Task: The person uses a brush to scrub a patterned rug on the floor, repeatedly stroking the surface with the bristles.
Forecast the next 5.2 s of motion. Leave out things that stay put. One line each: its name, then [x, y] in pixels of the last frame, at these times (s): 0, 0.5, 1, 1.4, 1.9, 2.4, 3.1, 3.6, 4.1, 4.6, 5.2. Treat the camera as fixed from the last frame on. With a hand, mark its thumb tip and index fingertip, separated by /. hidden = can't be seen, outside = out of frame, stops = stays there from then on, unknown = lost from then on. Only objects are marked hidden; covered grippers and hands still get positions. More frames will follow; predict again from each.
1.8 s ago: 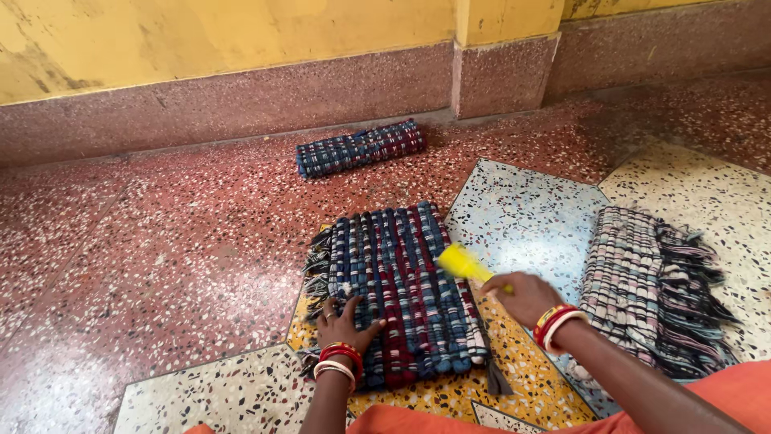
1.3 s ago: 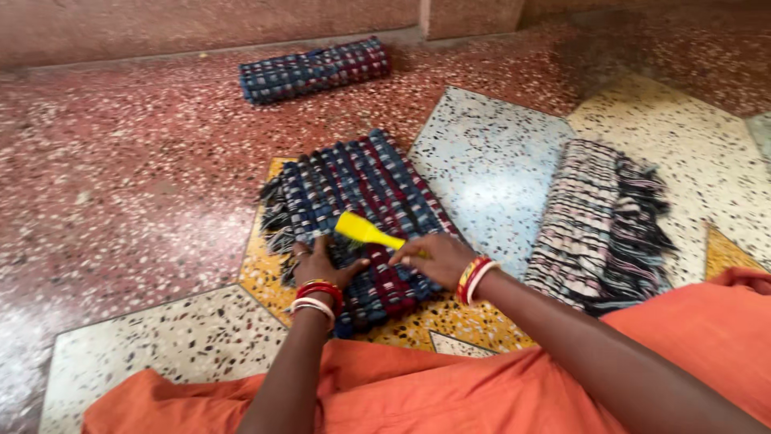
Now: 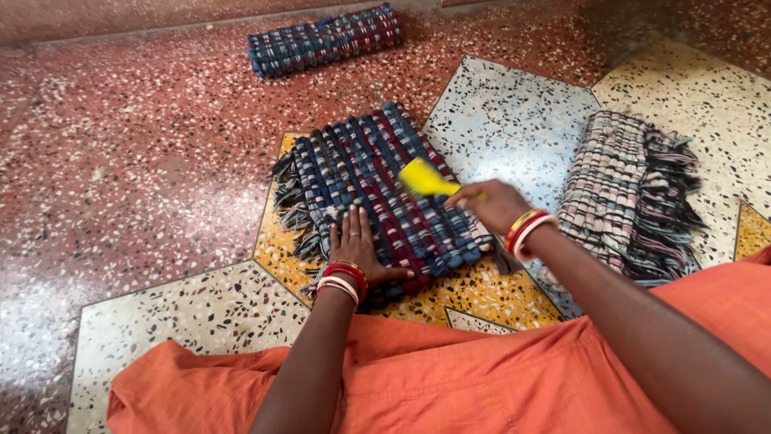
yellow scrub brush: [445, 187] [400, 213] [403, 205] [486, 155] [475, 168] [443, 199] [491, 181] [416, 228] [468, 182] [399, 253] [421, 202]
folded blue and maroon woven rug: [379, 199] [347, 185] [347, 182] [355, 182] [353, 182] [350, 178] [350, 176] [355, 177] [356, 181] [335, 181] [339, 178]
left hand: [411, 276]/[356, 207] [389, 249]/[317, 206] [391, 244]/[325, 205] [396, 265]/[329, 205] [396, 262]/[328, 204] [397, 254]/[325, 206] [397, 254]/[325, 205] [387, 269]/[333, 202] [387, 274]/[335, 205] [313, 221]/[283, 200] [397, 259]/[361, 198]
right hand: [462, 205]/[452, 207] [428, 238]/[417, 238] [430, 228]/[420, 228] [487, 189]/[477, 189] [481, 194]/[472, 194] [468, 214]/[459, 215] [521, 195]/[507, 196] [450, 242]/[439, 244] [491, 204]/[477, 204] [425, 278]/[415, 286] [444, 230]/[429, 226]

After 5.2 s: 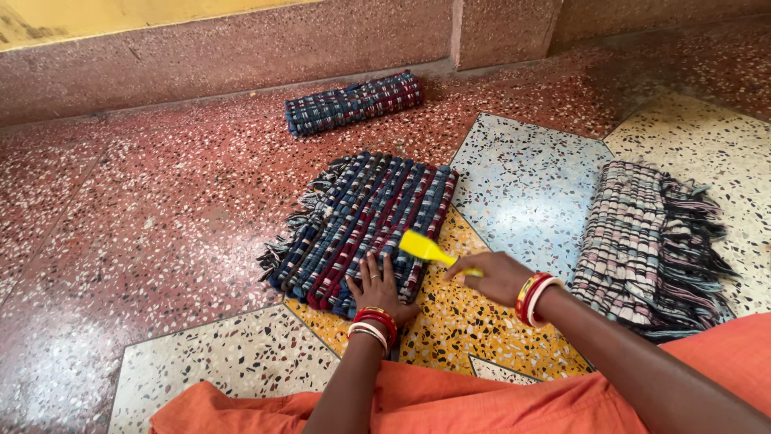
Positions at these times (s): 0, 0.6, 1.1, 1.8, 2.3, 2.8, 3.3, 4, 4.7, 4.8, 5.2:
yellow scrub brush: [441, 256] [440, 256] [440, 247] [477, 238] [414, 297] [402, 296] [450, 247] [422, 276] [433, 235] [434, 235] [386, 278]
folded blue and maroon woven rug: [364, 233] [378, 230] [386, 235] [380, 228] [348, 258] [353, 258] [349, 254] [379, 243] [367, 247] [369, 246] [379, 240]
left hand: [420, 312]/[384, 252] [387, 313]/[408, 280] [398, 310]/[394, 279] [341, 295]/[332, 276] [353, 279]/[318, 265] [346, 258]/[317, 250] [313, 283]/[283, 272] [365, 293]/[318, 263] [372, 294]/[315, 278] [369, 293]/[313, 277] [359, 292]/[313, 264]
right hand: [465, 283]/[450, 279] [466, 276]/[451, 274] [458, 271]/[448, 269] [488, 263]/[483, 267] [441, 313]/[433, 320] [426, 323]/[419, 327] [454, 274]/[448, 275] [444, 298]/[432, 299] [453, 247]/[439, 231] [452, 250]/[436, 230] [415, 284]/[398, 280]

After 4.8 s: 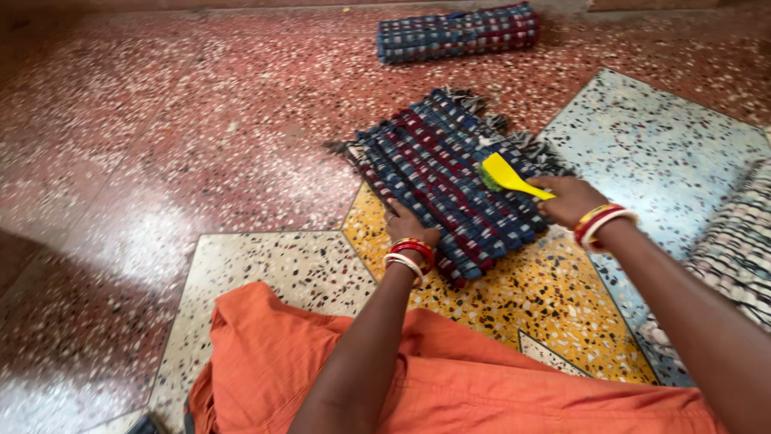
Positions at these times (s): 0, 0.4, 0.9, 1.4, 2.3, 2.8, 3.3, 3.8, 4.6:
yellow scrub brush: [525, 187] [463, 218] [522, 181] [605, 178] [490, 201] [578, 169] [583, 183] [495, 188] [516, 147]
folded blue and maroon woven rug: [448, 183] [460, 179] [456, 181] [481, 200] [480, 201] [489, 208] [515, 230] [506, 223] [502, 224]
left hand: [437, 230]/[385, 200] [426, 226]/[388, 188] [433, 226]/[395, 188] [442, 242]/[402, 193] [445, 242]/[403, 195] [453, 250]/[412, 200] [461, 244]/[430, 210] [465, 246]/[429, 192] [466, 239]/[428, 191]
right hand: [542, 206]/[529, 182] [493, 231]/[475, 223] [531, 192]/[517, 184] [605, 199]/[605, 181] [503, 216]/[496, 203] [584, 188]/[579, 172] [599, 204]/[591, 187] [509, 215]/[496, 193] [527, 167]/[514, 153]

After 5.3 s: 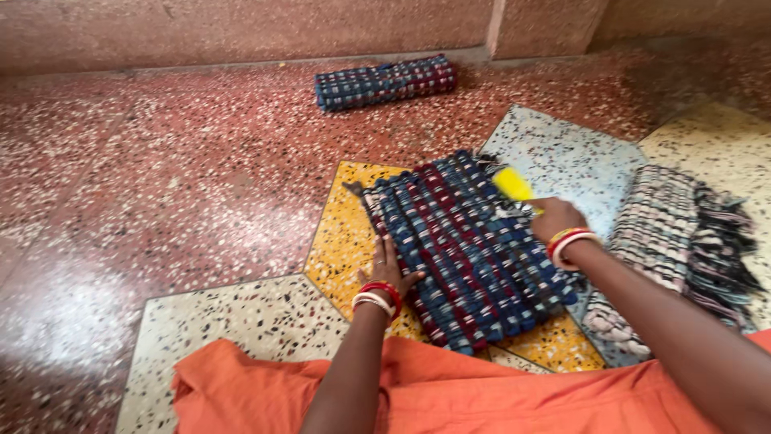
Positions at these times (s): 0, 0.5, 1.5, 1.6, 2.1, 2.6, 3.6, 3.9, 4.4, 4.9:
yellow scrub brush: [526, 199] [451, 233] [440, 243] [449, 247] [488, 221] [556, 212] [565, 210] [450, 255] [494, 230] [444, 255]
folded blue and maroon woven rug: [467, 247] [460, 244] [438, 232] [441, 230] [439, 232] [444, 232] [439, 219] [439, 214] [429, 213] [433, 204]
left hand: [424, 276]/[385, 237] [419, 270]/[383, 233] [422, 275]/[372, 231] [425, 279]/[372, 230] [427, 277]/[377, 228] [434, 312]/[405, 235] [431, 291]/[389, 233] [431, 291]/[387, 230] [434, 302]/[388, 232] [423, 277]/[380, 233]
right hand: [537, 218]/[528, 201] [472, 253]/[453, 237] [459, 263]/[445, 249] [468, 262]/[450, 250] [500, 239]/[484, 229] [569, 229]/[556, 214] [562, 227]/[553, 211] [475, 264]/[457, 255] [512, 243]/[498, 234] [471, 273]/[448, 258]

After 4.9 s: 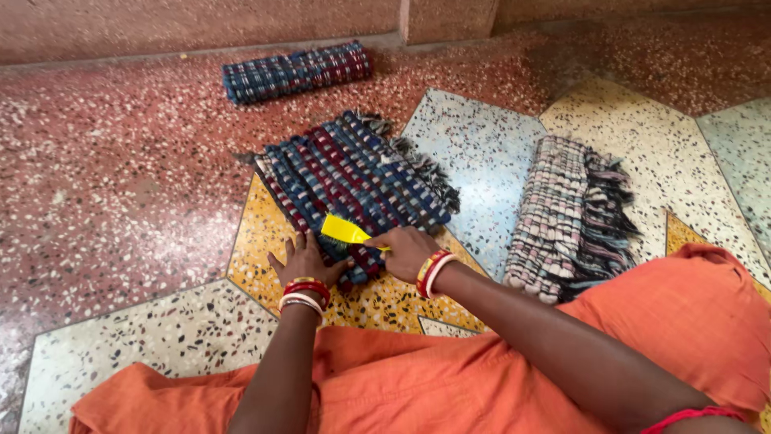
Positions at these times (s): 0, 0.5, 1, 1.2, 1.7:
yellow scrub brush: [366, 240] [461, 191] [470, 191] [439, 201] [497, 179]
left hand: [353, 265]/[305, 228] [359, 277]/[306, 230] stops
right hand: [393, 254]/[371, 242] [472, 210]/[460, 203] [482, 207]/[470, 196] [454, 218]/[438, 205] [500, 195]/[492, 188]

